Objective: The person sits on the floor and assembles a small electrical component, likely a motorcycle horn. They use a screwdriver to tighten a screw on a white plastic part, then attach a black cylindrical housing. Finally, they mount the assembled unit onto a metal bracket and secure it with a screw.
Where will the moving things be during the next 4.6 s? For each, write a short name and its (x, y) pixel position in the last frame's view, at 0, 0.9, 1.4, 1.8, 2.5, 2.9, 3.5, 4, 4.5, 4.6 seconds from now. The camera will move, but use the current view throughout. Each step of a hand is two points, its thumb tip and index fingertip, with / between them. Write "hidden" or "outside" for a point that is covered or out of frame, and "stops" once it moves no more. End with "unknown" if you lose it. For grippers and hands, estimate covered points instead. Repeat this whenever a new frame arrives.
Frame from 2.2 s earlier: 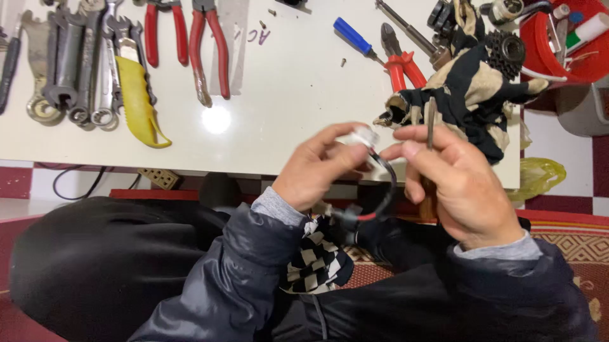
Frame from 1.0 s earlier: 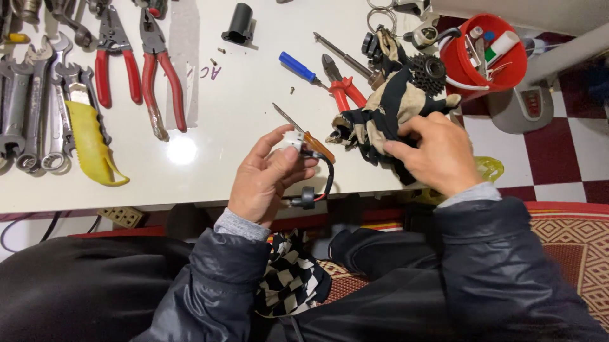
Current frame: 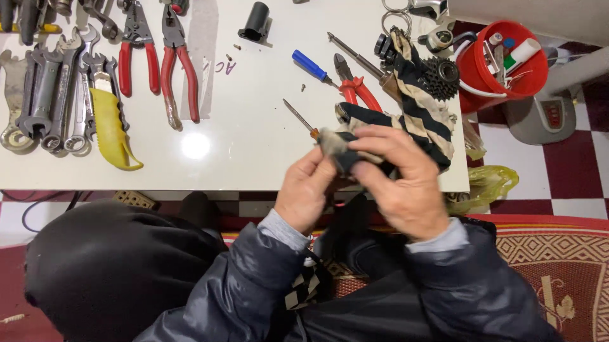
white plastic switch with cable and black cap: (333, 163) (382, 169) (365, 156) (359, 158) (334, 156) (341, 172) (321, 163) (285, 155) (284, 170) (290, 175)
black and beige striped rag: (360, 141) (394, 139) (398, 144) (380, 147) (347, 144) (342, 131) (335, 143) (328, 154) (330, 162) (325, 160)
left hand: (337, 157)/(349, 150) (391, 187)/(368, 144) (369, 176)/(353, 133) (368, 178)/(348, 126) (347, 171)/(329, 127) (345, 194)/(330, 126) (329, 180)/(321, 137) (304, 182)/(289, 123) (294, 196)/(291, 144) (298, 196)/(298, 147)
right hand: (355, 161)/(351, 146) (418, 124)/(405, 121) (430, 126)/(419, 116) (400, 145)/(398, 134) (359, 134)/(340, 141) (366, 134)/(371, 135) (372, 116)/(367, 112) (351, 138)/(355, 121) (360, 149)/(372, 148) (349, 136)/(356, 126)

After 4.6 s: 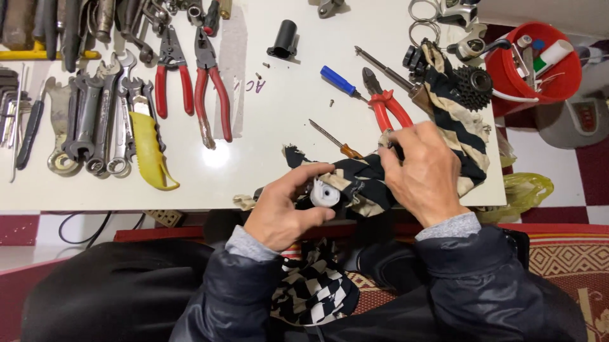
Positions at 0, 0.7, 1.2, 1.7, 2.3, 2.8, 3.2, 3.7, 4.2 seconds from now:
white plastic switch with cable and black cap: (325, 193) (316, 177) (323, 180) (327, 184) (329, 182) (332, 178) stops
orange-handled screwdriver: (340, 145) (373, 106) (359, 194) (351, 193) (351, 190) (356, 184) (366, 184) (362, 188) (366, 184)
left hand: (334, 214)/(332, 164) (324, 194)/(317, 153) (332, 197)/(325, 154) (335, 200)/(331, 157) (336, 195)/(331, 159) (337, 188)/(330, 155) (337, 192)/(322, 150) stops
right hand: (382, 151)/(389, 141) (371, 123)/(370, 109) (377, 207)/(368, 197) (364, 205)/(361, 194) (365, 201)/(362, 194) (369, 195)/(365, 187) (382, 195)/(377, 188) (372, 197)/(369, 190) (378, 192)/(375, 188)

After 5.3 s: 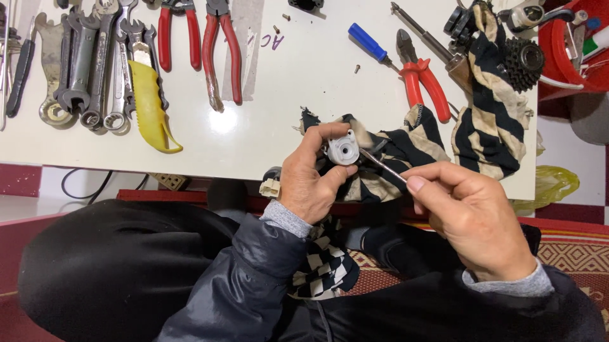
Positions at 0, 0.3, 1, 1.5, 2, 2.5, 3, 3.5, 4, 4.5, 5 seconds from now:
white plastic switch with cable and black cap: (344, 150) (344, 151) (347, 149) (343, 146) (348, 141) (352, 138) (355, 144) (354, 143) (355, 145) (354, 148) (318, 117)
orange-handled screwdriver: (394, 173) (412, 151) (401, 160) (393, 164) (403, 160) (399, 164) (395, 166) (391, 165) (396, 165) (382, 167) (444, 132)
left hand: (350, 169)/(344, 132) (352, 173)/(348, 132) (353, 169)/(349, 132) (352, 165)/(343, 128) (355, 159)/(352, 121) (360, 158)/(355, 116) (360, 157)/(361, 123) (364, 153)/(356, 122) (363, 157)/(359, 124) (350, 162)/(359, 126) (341, 133)/(313, 103)
right hand: (412, 182)/(401, 181) (430, 167)/(418, 161) (417, 172)/(406, 168) (412, 175)/(398, 171) (419, 170)/(407, 169) (414, 171)/(399, 169) (407, 176)/(397, 170) (405, 176)/(393, 169) (408, 179)/(402, 167) (394, 179)/(389, 168) (457, 146)/(452, 137)

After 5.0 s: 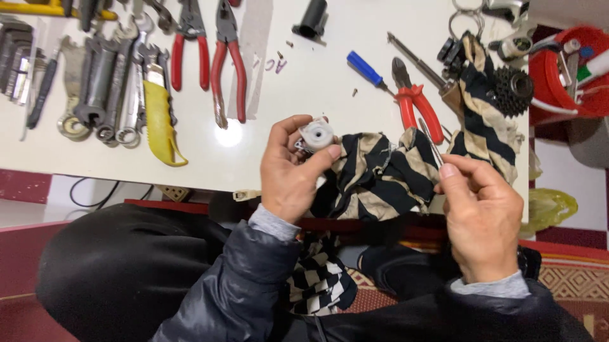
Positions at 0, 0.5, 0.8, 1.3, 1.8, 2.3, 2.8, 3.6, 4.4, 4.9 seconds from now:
white plastic switch with cable and black cap: (317, 135) (260, 121) (65, 12) (160, 94) (212, 114) (225, 108) (240, 93) (233, 74) (247, 72) (226, 74)
orange-handled screwdriver: (435, 152) (443, 148) hidden hidden hidden hidden hidden hidden (439, 189) hidden
black cylindrical housing: (311, 20) (311, 20) (311, 20) (311, 20) (309, 18) (313, 15) (312, 38) (335, 77) (326, 177) (364, 187)
left hand: (338, 150)/(313, 121) (260, 122)/(277, 105) outside/(76, 4) (165, 96)/(163, 79) (224, 139)/(209, 83) (242, 134)/(215, 69) (240, 105)/(239, 70) (219, 65)/(238, 80) (214, 60)/(234, 66) (206, 65)/(221, 44)
right hand: (447, 166)/(443, 157) (443, 162)/(450, 145) (435, 154)/(450, 134) (353, 39)/(363, 30) outside (306, 15)/outside (308, 44)/(319, 2) (332, 86)/(331, 46) (285, 190)/(286, 167) (333, 147)/(328, 155)

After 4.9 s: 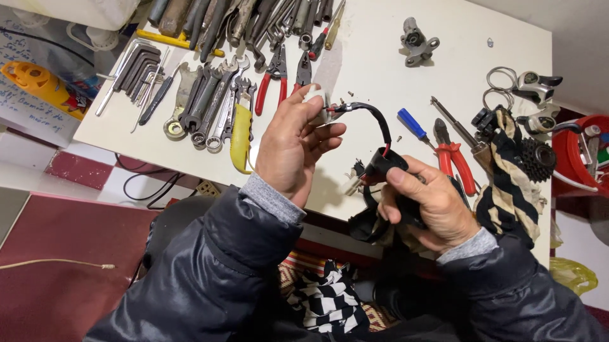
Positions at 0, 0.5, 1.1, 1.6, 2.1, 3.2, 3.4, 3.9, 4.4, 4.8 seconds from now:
white plastic switch with cable and black cap: (320, 108) (330, 118) (338, 120) (332, 115) (350, 128) (362, 133) (370, 143) (377, 143) (380, 147) (386, 155)
black cylindrical housing: (409, 209) (429, 195) (436, 193) (447, 167) (450, 166) (451, 158) (446, 162) (454, 162) (463, 164) (470, 163)
left hand: (314, 101)/(317, 87) (329, 110)/(326, 113) (337, 115)/(333, 108) (333, 112)/(328, 98) (352, 121)/(347, 116) (363, 133)/(354, 116) (371, 142)/(364, 123) (369, 139)/(369, 123) (374, 152)/(379, 123) (379, 158)/(386, 132)
right hand: (389, 174)/(382, 180) (412, 155)/(406, 164) (433, 156)/(419, 150) (410, 158)/(415, 138) (403, 152)/(417, 142) (409, 149)/(413, 135) (407, 154)/(407, 140) (415, 153)/(417, 145) (421, 154)/(425, 147) (421, 166)/(420, 152)

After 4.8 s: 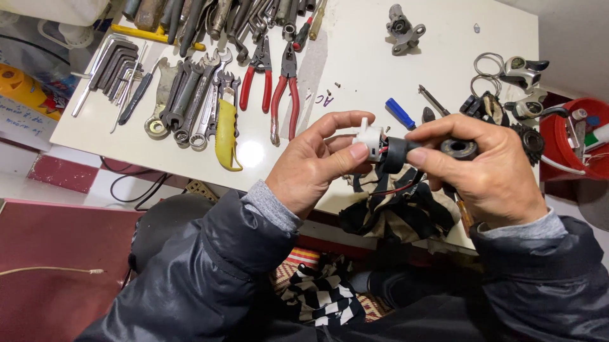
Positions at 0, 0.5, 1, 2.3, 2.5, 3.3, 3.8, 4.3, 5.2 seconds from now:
white plastic switch with cable and black cap: (373, 145) (377, 143) (379, 145) (382, 149) (377, 148) (358, 131) (360, 131) (378, 139) (376, 139)
black cylindrical housing: (458, 150) (458, 151) (452, 154) (451, 165) (443, 164) hidden hidden hidden hidden
left hand: (366, 149)/(373, 121) (367, 150)/(376, 121) (369, 154)/(375, 123) (376, 160)/(376, 129) (371, 155)/(372, 130) (346, 120)/(350, 121) (349, 119)/(350, 121) (366, 136)/(368, 128) (371, 140)/(370, 125)
right hand: (409, 155)/(408, 140) (411, 146)/(416, 150) (411, 146)/(412, 161) (407, 167)/(411, 136) (401, 162)/(404, 137) (361, 147)/(374, 132) (386, 143)/(387, 104) (397, 152)/(395, 110) (394, 153)/(396, 119)

